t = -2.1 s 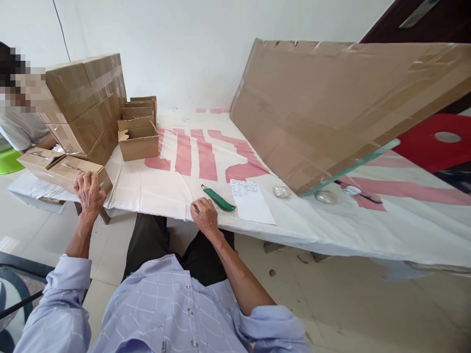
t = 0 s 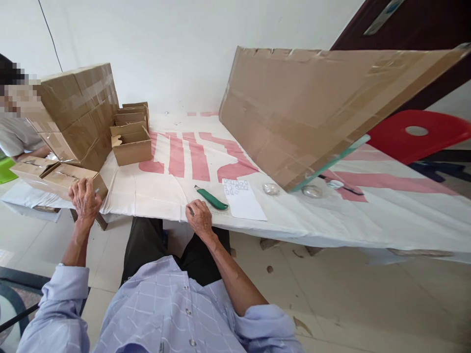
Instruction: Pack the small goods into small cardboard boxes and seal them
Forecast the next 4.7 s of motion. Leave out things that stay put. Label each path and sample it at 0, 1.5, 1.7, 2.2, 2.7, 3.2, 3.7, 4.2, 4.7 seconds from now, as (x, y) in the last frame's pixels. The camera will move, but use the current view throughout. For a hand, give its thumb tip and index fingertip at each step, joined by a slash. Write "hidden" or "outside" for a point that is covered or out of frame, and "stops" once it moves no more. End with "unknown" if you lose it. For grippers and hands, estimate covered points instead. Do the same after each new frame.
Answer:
small taped cardboard box: (75, 183) (75, 183) (75, 183) (75, 183) (75, 183) (81, 187) (81, 187) (82, 191) (89, 192)
left hand: (96, 195)/(95, 179) (96, 194)/(95, 179) (96, 194)/(95, 179) (97, 194)/(95, 179) (102, 194)/(100, 179) (99, 197)/(100, 182) (96, 200)/(95, 184) (85, 190)/(79, 182) (73, 182)/(68, 177)
right hand: (189, 207)/(185, 210) (189, 207)/(185, 210) (189, 207)/(185, 210) (189, 207)/(185, 211) (189, 208)/(185, 211) (190, 210)/(187, 214) (189, 211)/(186, 213) (156, 202)/(153, 204) (124, 199)/(122, 189)

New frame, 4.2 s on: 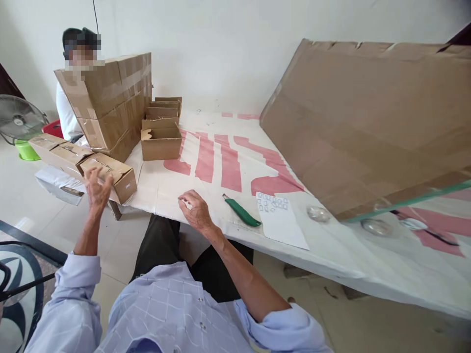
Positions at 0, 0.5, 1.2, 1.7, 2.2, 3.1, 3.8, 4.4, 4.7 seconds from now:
small taped cardboard box: (107, 176) (113, 179) (167, 192) (169, 191) (170, 193) (170, 196) (170, 193) stops
green utility knife: (242, 212) (242, 212) (242, 212) (242, 212) (232, 204) (192, 186) hidden hidden (246, 208)
left hand: (110, 176)/(105, 168) (100, 166)/(95, 161) (145, 184)/(143, 184) (145, 186)/(147, 183) (155, 193)/(153, 181) (156, 196)/(153, 183) (155, 195)/(150, 177) (144, 179)/(147, 179) (150, 188)/(148, 177)
right hand: (180, 201)/(176, 202) (148, 192)/(147, 181) (198, 194)/(196, 188) (219, 199)/(221, 194) (235, 209)/(235, 204) (195, 187)/(191, 190) unknown

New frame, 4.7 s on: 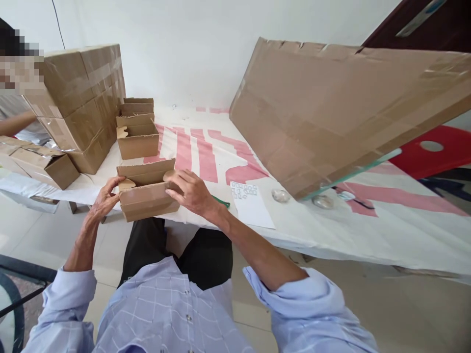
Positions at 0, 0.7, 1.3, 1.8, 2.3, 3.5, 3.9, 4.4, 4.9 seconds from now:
small taped cardboard box: (149, 192) (148, 191) (147, 193) (151, 193) (154, 193) (158, 185) stops
pack of wet wipes: hidden (150, 193) (150, 193) (150, 193) (151, 194) (173, 164) (172, 182) (182, 115) (176, 139)
left hand: (128, 191)/(126, 179) (136, 195)/(129, 177) (111, 186)/(114, 177) (104, 192)/(111, 181) (138, 213)/(125, 176) (145, 201)/(133, 168) (162, 202)/(150, 151) (162, 105)/(162, 112) (167, 119)/(168, 133)
right hand: (166, 192)/(162, 187) (158, 192)/(162, 195) (169, 191)/(174, 190) (173, 195)/(170, 192) (170, 198)/(166, 195) (188, 157)/(183, 150) (193, 164)/(188, 155) (213, 117)/(204, 103) (195, 121)/(188, 135)

